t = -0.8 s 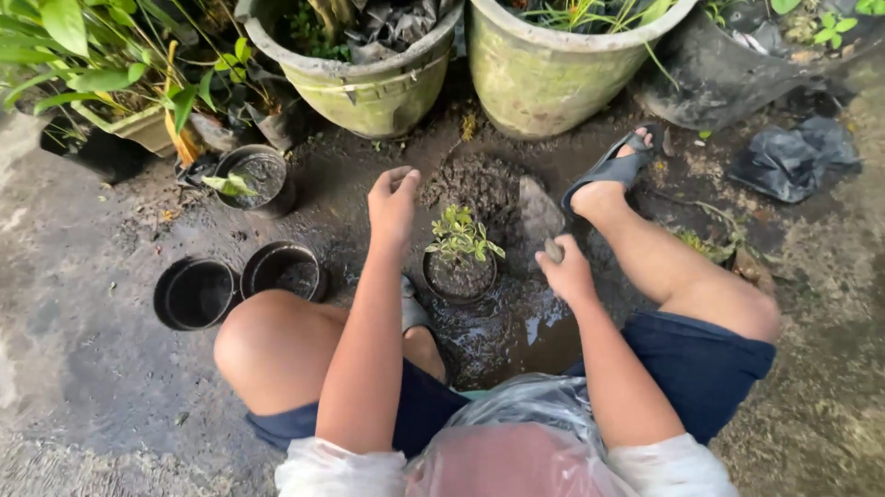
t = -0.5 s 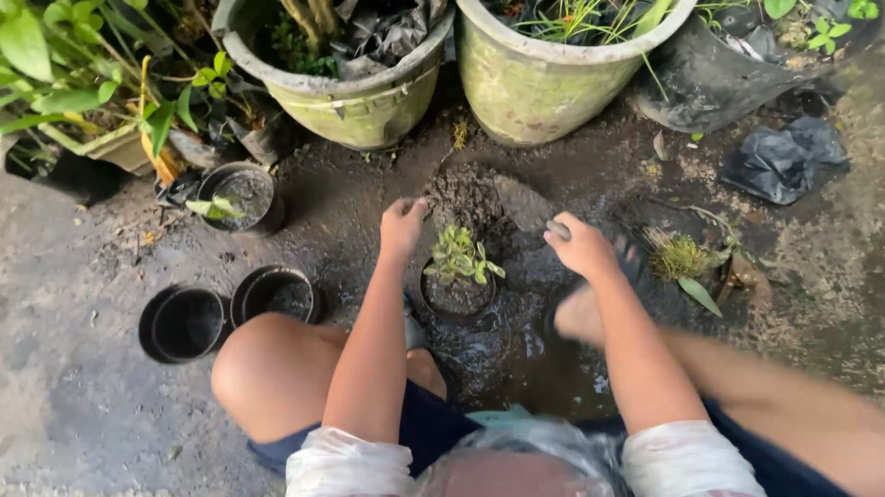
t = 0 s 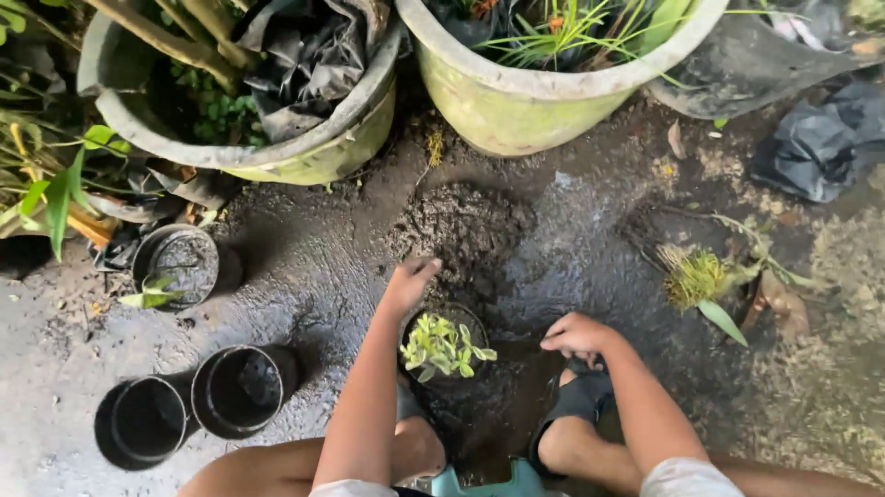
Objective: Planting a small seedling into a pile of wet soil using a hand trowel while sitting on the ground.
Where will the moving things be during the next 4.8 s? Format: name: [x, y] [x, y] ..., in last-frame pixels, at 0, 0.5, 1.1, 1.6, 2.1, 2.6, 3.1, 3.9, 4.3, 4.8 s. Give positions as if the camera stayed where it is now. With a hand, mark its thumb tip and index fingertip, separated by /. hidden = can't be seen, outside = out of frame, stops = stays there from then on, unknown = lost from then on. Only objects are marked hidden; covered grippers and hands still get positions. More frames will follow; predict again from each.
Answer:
small hand trowel: [526, 345] [515, 287] [490, 321] [499, 299] [528, 313] [521, 285] [572, 347] [527, 376] [505, 375] [489, 378]
variegated seedling in small black pot: [444, 345] [444, 345] [444, 345] [444, 345] [444, 345] [444, 345] [444, 345] [449, 348] [462, 333] [458, 361]
left hand: [437, 261]/[432, 263] [428, 279]/[425, 286] [430, 328]/[430, 337] [410, 307]/[405, 293] [455, 296]/[452, 274] [431, 285]/[425, 271] [396, 354]/[403, 342] [404, 326]/[409, 317] [419, 342]/[419, 333] [427, 343]/[420, 309]
right hand: [545, 346]/[549, 346] [535, 290]/[538, 285] [514, 314]/[515, 314] [518, 300]/[524, 296] [554, 315]/[561, 308] [540, 298]/[543, 284] [593, 361]/[591, 340] [547, 393]/[541, 371] [530, 391]/[513, 367] [539, 405]/[508, 384]

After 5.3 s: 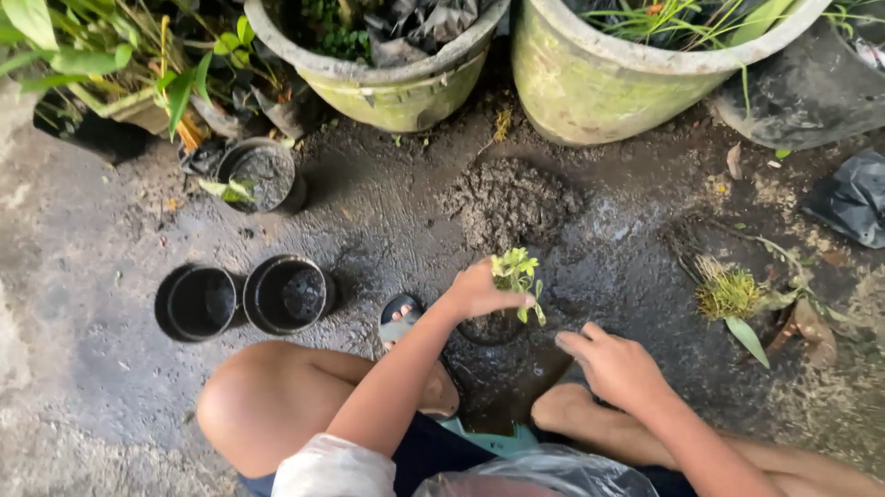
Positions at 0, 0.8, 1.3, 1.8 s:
small hand trowel: [550, 341] [512, 346] [504, 345] [524, 346]
left hand: [527, 302]/[504, 274] [522, 294]/[506, 292] [522, 295]/[488, 298] [522, 291]/[486, 298]
right hand: [582, 359]/[566, 340] [539, 373]/[535, 352] [527, 373]/[526, 354] [556, 368]/[548, 349]

